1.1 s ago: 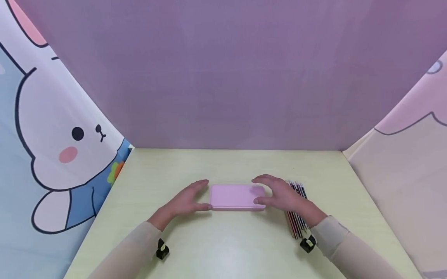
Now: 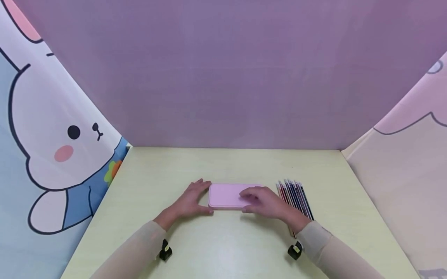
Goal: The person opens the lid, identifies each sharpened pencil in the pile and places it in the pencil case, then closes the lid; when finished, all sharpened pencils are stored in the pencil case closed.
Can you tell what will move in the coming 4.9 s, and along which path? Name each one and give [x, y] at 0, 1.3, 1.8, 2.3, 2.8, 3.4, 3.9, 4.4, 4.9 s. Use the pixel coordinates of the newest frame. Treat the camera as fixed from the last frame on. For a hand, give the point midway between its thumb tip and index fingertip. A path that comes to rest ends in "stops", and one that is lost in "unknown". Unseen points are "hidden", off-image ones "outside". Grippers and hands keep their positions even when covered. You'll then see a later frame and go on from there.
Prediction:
pink pencil case: [236, 196] [236, 193] [235, 191] [234, 190] [234, 191] [236, 192] [237, 192] [239, 193] [239, 187]
left hand: [210, 197] [213, 191] [212, 189] [212, 188] [213, 189] [212, 189] [212, 191] stops
right hand: [239, 204] [240, 203] [238, 197] [239, 197] [236, 196] [246, 195] [260, 189] [261, 179] [261, 166]

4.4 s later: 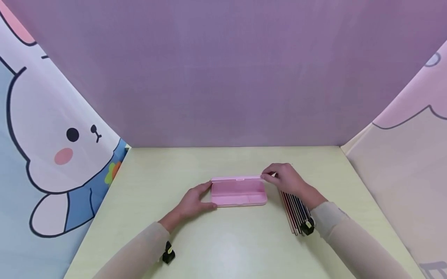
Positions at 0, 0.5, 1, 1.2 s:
pink pencil case: [239, 191] [239, 185] [239, 182] [240, 182]
right hand: [261, 177] [260, 164] [263, 158] [263, 159]

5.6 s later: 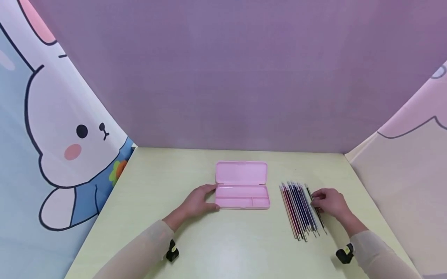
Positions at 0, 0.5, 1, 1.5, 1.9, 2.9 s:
black and white pencil: [316, 208] [313, 194] [273, 174] [247, 181] [243, 189] [241, 194]
right hand: [312, 200] [306, 185] [269, 170] [242, 179] [238, 188] [238, 194]

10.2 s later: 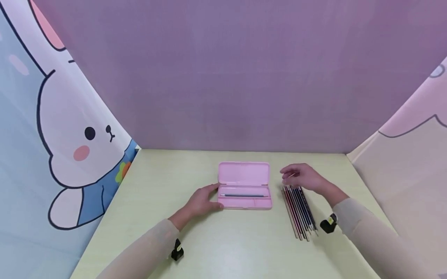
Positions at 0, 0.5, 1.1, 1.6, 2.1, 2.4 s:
red pencil: [309, 208] [309, 208] [309, 208] [310, 202] [313, 199] [313, 199]
right hand: [281, 178] [304, 187] [306, 192] stops

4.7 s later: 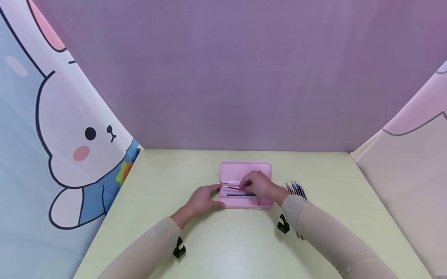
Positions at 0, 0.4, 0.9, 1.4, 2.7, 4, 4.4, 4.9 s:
black striped pencil: hidden hidden hidden [310, 210] [310, 210] [316, 210] [312, 201] [282, 184]
right hand: [241, 191] [241, 193] [243, 190] [260, 181] [304, 198] [308, 199] [303, 190] [274, 177]

